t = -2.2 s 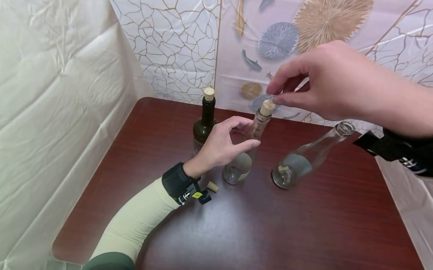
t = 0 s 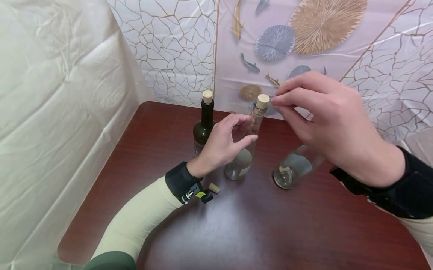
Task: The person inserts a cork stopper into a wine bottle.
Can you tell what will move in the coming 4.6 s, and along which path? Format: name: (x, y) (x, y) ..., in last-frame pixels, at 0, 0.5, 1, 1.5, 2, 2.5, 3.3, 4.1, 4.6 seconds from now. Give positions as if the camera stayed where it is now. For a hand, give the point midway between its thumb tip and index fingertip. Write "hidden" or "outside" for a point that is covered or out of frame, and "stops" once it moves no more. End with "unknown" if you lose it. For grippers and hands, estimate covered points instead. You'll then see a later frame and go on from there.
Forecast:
clear glass bottle with pale label: (246, 145) (249, 130) (251, 126) stops
tan cork stopper: (262, 101) (264, 84) (265, 79) stops
tan cork stopper: (214, 188) (214, 188) (214, 188) (214, 188) (214, 188) (214, 188) (211, 187) (210, 184) (214, 172)
left hand: (258, 129) (261, 113) (261, 108) (239, 157) (204, 173) (197, 172) (193, 172) (194, 172) (215, 176)
right hand: (278, 107) (281, 147) (277, 157) (277, 164) (269, 172) (270, 174) (215, 182) (212, 182) (220, 171)

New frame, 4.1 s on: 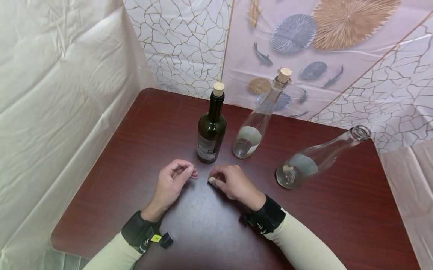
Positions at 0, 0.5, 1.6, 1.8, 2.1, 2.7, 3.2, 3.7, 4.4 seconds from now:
tan cork stopper: (212, 181) (220, 169) (222, 175) (222, 175) (223, 175) (224, 177) (226, 178) (249, 184) (276, 193)
left hand: (198, 168) (220, 174) (222, 175) (221, 174) (222, 175) (222, 176) (225, 179) (243, 181) (283, 162)
right hand: (215, 179) (226, 169) (234, 173) (234, 173) (232, 175) (229, 176) (232, 177) (256, 183) (282, 191)

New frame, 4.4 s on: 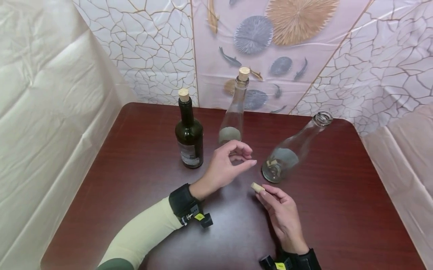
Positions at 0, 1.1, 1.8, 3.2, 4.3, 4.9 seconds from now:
clear glass bottle with grey label: (292, 150) (294, 153) (292, 152) (253, 158) (216, 166) (211, 167)
tan cork stopper: (258, 188) (268, 188) (271, 187) (260, 194) (257, 195) (253, 193)
left hand: (257, 157) (317, 132) (313, 133) (267, 139) (223, 149) (217, 151)
right hand: (264, 186) (275, 186) (279, 185) (268, 192) (264, 192) (260, 189)

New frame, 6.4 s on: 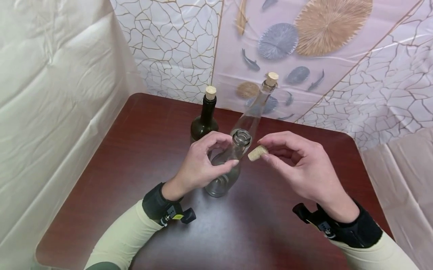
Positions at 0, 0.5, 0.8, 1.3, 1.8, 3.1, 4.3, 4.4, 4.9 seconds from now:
tan cork stopper: (257, 153) (261, 137) (259, 129) (246, 130) (243, 134) stops
right hand: (264, 152) (270, 137) (268, 128) (255, 128) (250, 134) (246, 135) (255, 133) (254, 133) (250, 133)

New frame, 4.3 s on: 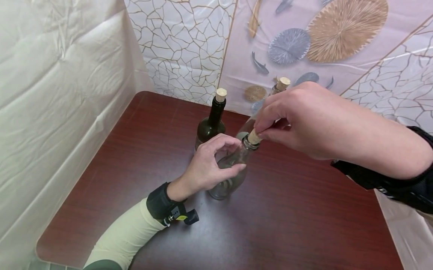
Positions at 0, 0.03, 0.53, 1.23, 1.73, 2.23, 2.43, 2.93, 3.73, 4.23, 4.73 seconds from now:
clear glass bottle with grey label: (231, 170) (231, 170) (230, 170) (230, 170) (232, 170) (235, 172) (237, 172) (255, 171) (284, 164) (292, 160) hidden
tan cork stopper: (254, 137) (255, 137) (254, 137) (254, 137) (255, 136) (256, 135) (255, 135) (275, 131) (314, 126) (323, 123) hidden
left hand: (246, 157) (246, 157) (246, 157) (246, 157) (246, 157) (248, 158) (249, 159) (268, 156) (301, 150) (309, 147) unknown
right hand: (265, 137) (265, 137) (262, 137) (264, 137) (265, 137) (315, 153) (323, 171) (322, 184) (322, 190) (325, 192) unknown

